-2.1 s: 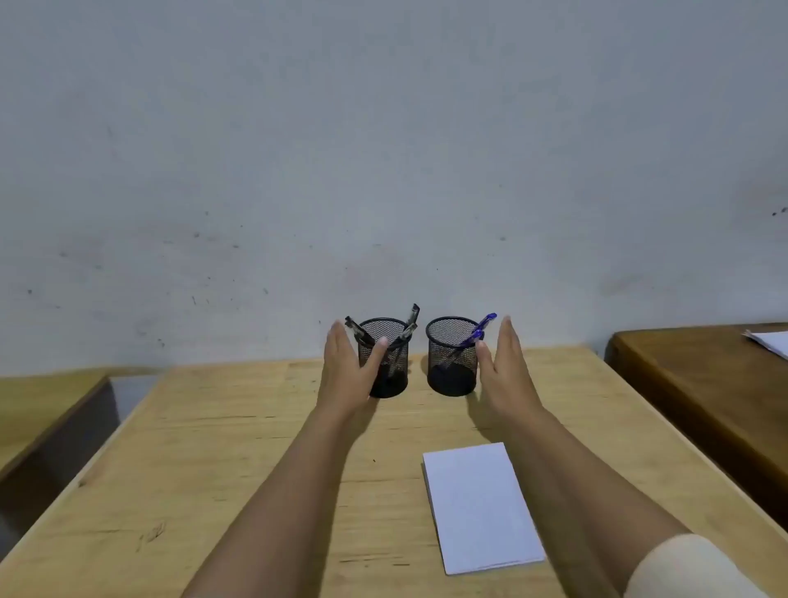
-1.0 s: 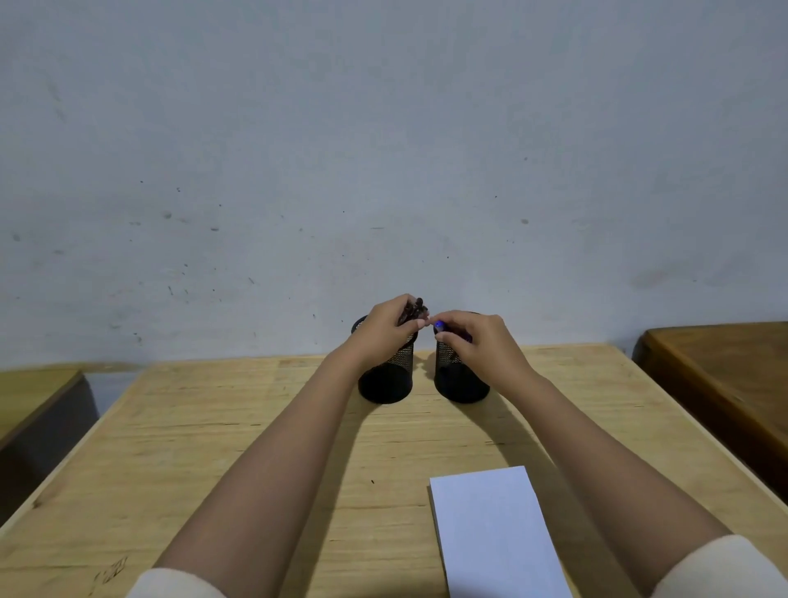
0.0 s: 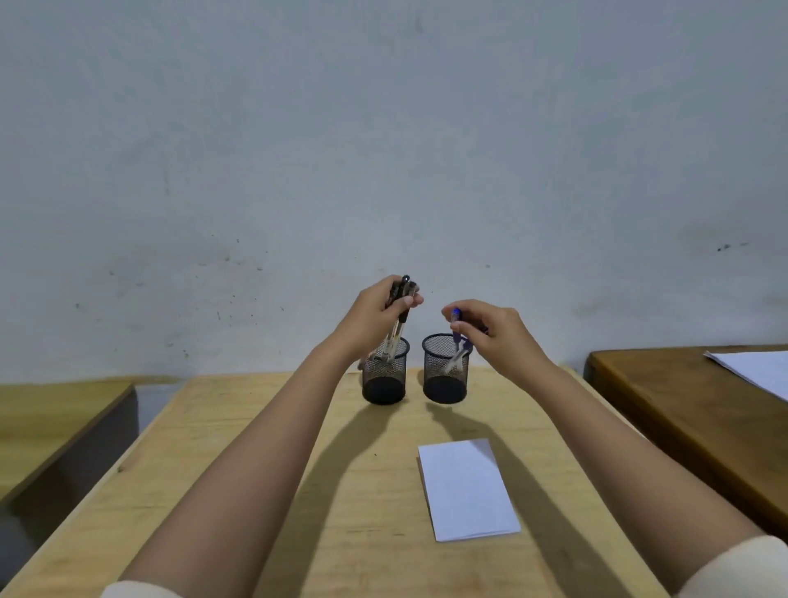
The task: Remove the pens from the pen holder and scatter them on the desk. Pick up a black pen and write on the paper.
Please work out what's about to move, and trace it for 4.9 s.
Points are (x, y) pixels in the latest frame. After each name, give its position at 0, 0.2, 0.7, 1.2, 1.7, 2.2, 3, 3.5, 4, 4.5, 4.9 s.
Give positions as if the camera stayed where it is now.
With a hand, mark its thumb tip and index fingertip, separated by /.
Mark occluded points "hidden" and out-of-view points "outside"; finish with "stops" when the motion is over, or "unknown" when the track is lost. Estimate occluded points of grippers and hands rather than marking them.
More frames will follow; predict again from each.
black gel pen: (394, 321) (388, 371) (365, 422) (360, 424) (361, 423) (348, 423) (390, 403) (405, 399) (387, 407) (513, 387) (469, 405)
black gel pen: (390, 323) (385, 375) hidden hidden hidden (373, 437) stops
black gel pen: (395, 323) (389, 374) hidden hidden hidden (370, 427) stops
black gel pen: (388, 321) (379, 369) (371, 387) (364, 402) (358, 417) (357, 407) stops
pair of blue gel pens: (459, 340) (473, 377) (484, 421) (473, 419) (473, 416) (490, 432) stops
black pen cap: hidden hidden hidden hidden hidden hidden hidden hidden (326, 427) (190, 450) (297, 465)
left hand: (411, 297)/(417, 291) (409, 352)/(412, 353) (412, 419)/(413, 415) (407, 424)/(409, 416) (391, 419)/(388, 401) (306, 465)/(279, 434) (311, 434)/(316, 435) (343, 416)/(348, 408) (331, 431)/(336, 420) (188, 463)/(192, 453) (295, 469)/(296, 462)
right hand: (454, 324)/(446, 318) (464, 366)/(457, 365) (443, 421)/(436, 415) (447, 428)/(440, 415) (445, 416)/(438, 405) (372, 421)/(365, 413) (349, 420)/(368, 406) (372, 410)/(380, 399) (356, 423)/(359, 413) (481, 383)/(488, 376) (431, 409)/(435, 400)

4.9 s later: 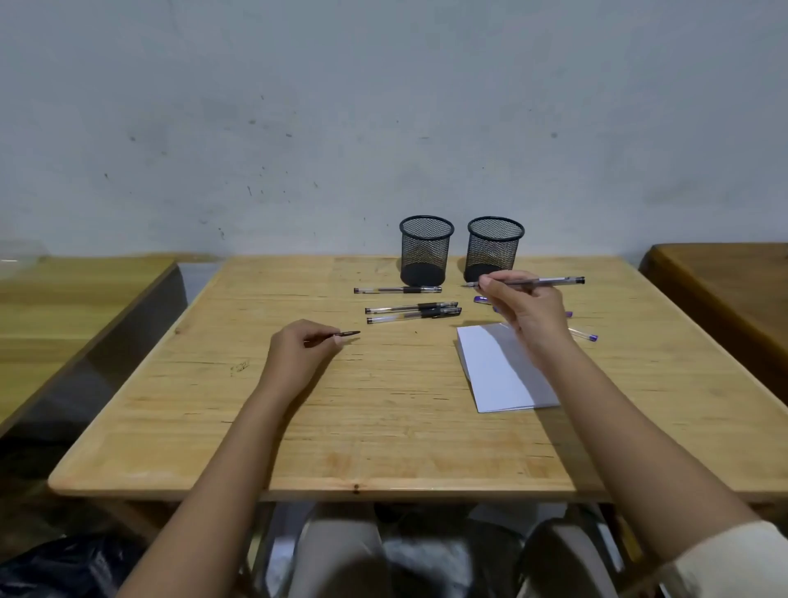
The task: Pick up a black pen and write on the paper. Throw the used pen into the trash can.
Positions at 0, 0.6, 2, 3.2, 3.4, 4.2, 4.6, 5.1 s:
black gel pen: (524, 282) (531, 290) (498, 303) (503, 300) (500, 303) (524, 296) (532, 291) (510, 306)
left hand: (340, 338)/(340, 332) (417, 337)/(410, 314) (474, 366)/(462, 331) (473, 367)/(461, 333) (473, 367)/(461, 332) (472, 368)/(461, 333) (377, 326)/(362, 303) (363, 331)/(364, 332)
right hand: (481, 286)/(486, 277) (481, 297)/(490, 291) (458, 319)/(479, 316) (463, 317)/(483, 315) (465, 319)/(481, 314) (495, 300)/(490, 292) (501, 295)/(495, 291) (480, 309)/(475, 303)

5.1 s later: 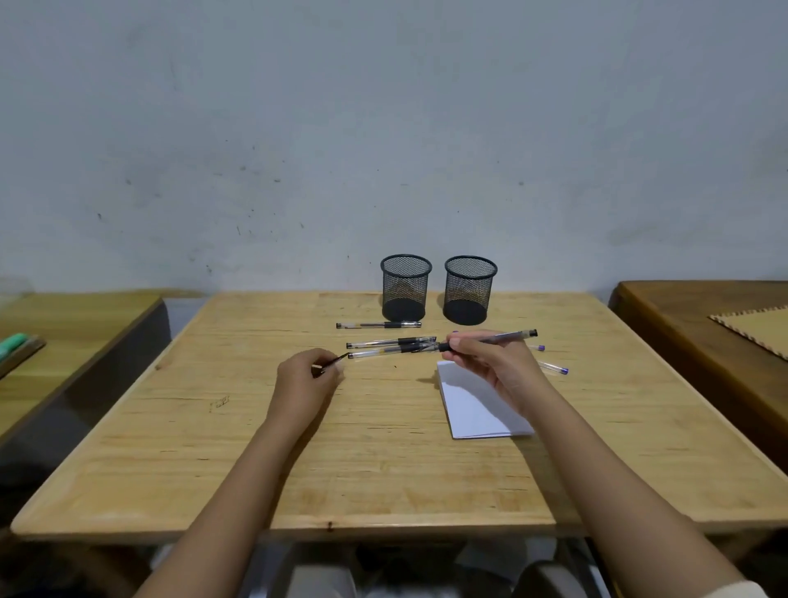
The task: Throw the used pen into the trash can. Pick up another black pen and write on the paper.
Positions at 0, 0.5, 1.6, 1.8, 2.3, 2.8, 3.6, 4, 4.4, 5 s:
black gel pen: (480, 340) (556, 345) outside outside outside outside hidden hidden hidden hidden
black pen cap: (329, 364) (466, 343) (741, 354) outside hidden hidden hidden hidden hidden hidden
left hand: (342, 365)/(344, 366) (474, 360)/(470, 341) (741, 363)/(752, 352) outside outside/(778, 448) outside/(779, 445) outside/(780, 450) (767, 457)/(723, 410) (507, 319)/(480, 327) (310, 367)/(288, 352)
right hand: (453, 343)/(448, 338) (519, 343)/(514, 339) (785, 368)/outside outside outside outside outside outside (712, 351)/(725, 329) (398, 342)/(396, 345)

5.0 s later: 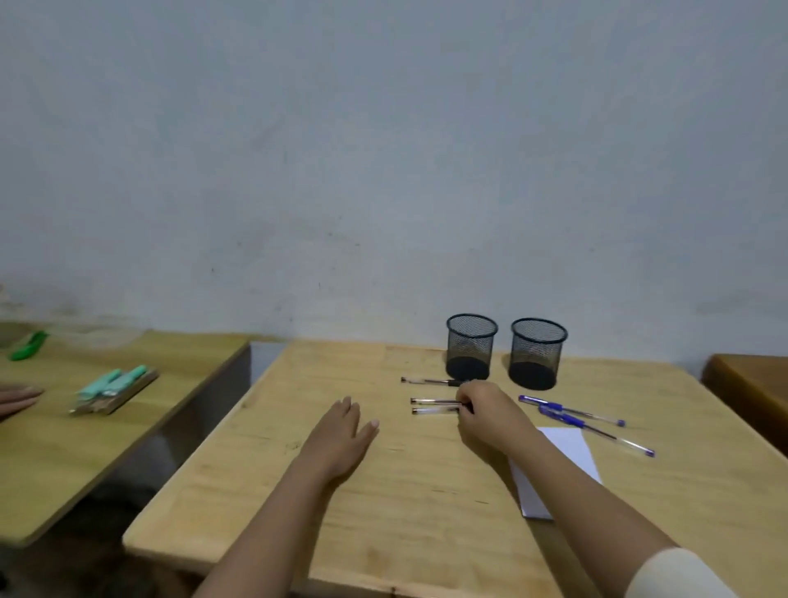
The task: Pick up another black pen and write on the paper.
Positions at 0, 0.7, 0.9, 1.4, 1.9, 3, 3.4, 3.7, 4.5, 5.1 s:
black gel pen: (453, 408) (428, 356) (432, 357) (475, 356) (555, 362) (564, 401) (558, 408) (551, 403) (534, 400) (535, 400)
black pen cap: hidden hidden hidden (430, 367) (398, 380) (398, 427) stops
left hand: (376, 421)/(355, 404) (407, 386)/(413, 373) (411, 381)/(413, 372) (431, 371)/(436, 363) (397, 378)/(402, 375) (464, 422)/(458, 405) (519, 457)/(507, 429) (519, 471)/(505, 427) stops
right hand: (462, 404)/(460, 407) (424, 369)/(425, 366) (426, 370)/(431, 361) (454, 366)/(453, 355) (516, 363)/(518, 356) (525, 396)/(525, 393) (514, 417)/(527, 413) (510, 418)/(534, 414) (499, 423)/(519, 417) (502, 423)/(524, 419)

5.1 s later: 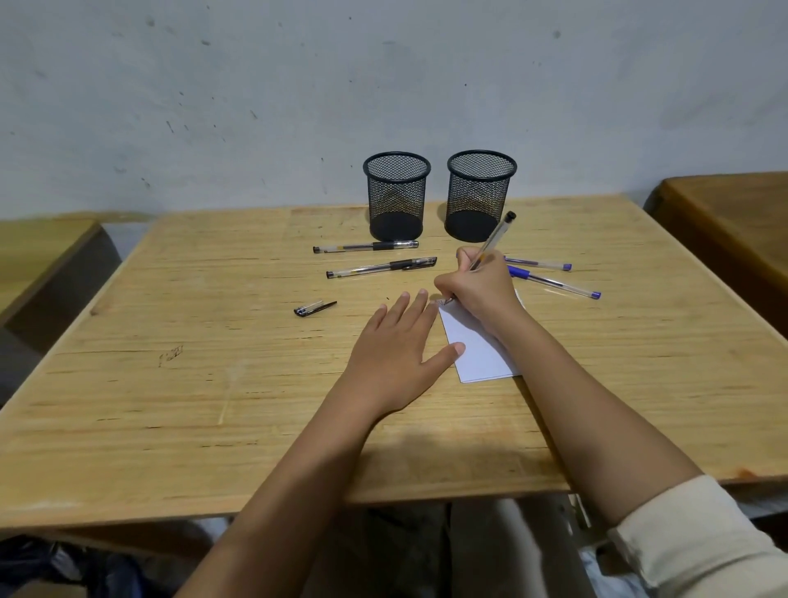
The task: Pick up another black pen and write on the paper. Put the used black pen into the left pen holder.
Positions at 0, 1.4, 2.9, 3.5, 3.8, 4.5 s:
black gel pen: (481, 255) (495, 258) (461, 274) (462, 259) (427, 227) (458, 82)
black pen cap: (315, 308) (315, 308) (382, 290) (384, 259) (351, 231) (494, 32)
left hand: (459, 338)/(438, 291) (458, 340)/(437, 293) (383, 303)/(383, 285) (388, 269)/(388, 258) (370, 239)/(366, 224) (369, 107)/(373, 112)
right hand: (440, 287)/(465, 279) (451, 258)/(453, 248) (421, 280)/(410, 271) (419, 266)/(410, 247) (459, 225)/(450, 214) (428, 128)/(435, 113)

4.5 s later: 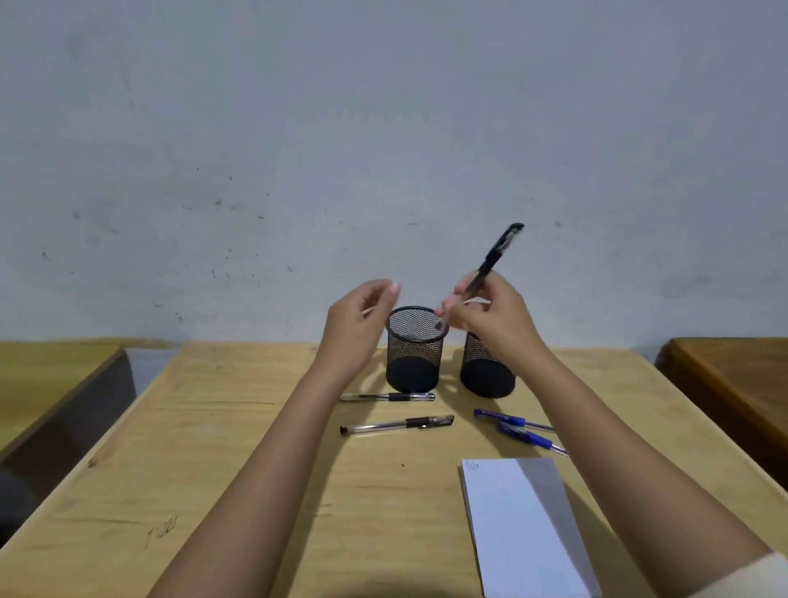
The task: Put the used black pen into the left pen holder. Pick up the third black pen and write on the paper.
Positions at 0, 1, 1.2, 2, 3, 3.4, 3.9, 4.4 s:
black gel pen: (479, 276) (409, 335) stops
black gel pen: (396, 425) (396, 425) (396, 425) (408, 372) (456, 406) (446, 412) (450, 428) (531, 436)
black pen cap: hidden hidden hidden hidden hidden (367, 440) (374, 459) (308, 456)
left hand: (398, 286)/(400, 286) (418, 328)/(385, 305) (381, 364)/(357, 332) (335, 456)/(326, 444) (378, 416)/(385, 410) (373, 430)/(384, 425) (372, 448)/(382, 445) (311, 450)/(316, 438)
right hand: (450, 303)/(457, 293) (434, 305)/(434, 294) (437, 335)/(429, 325) (392, 389)/(397, 377) (422, 419)/(427, 401) (408, 433)/(411, 416) (421, 445)/(421, 430) (488, 432)/(498, 423)

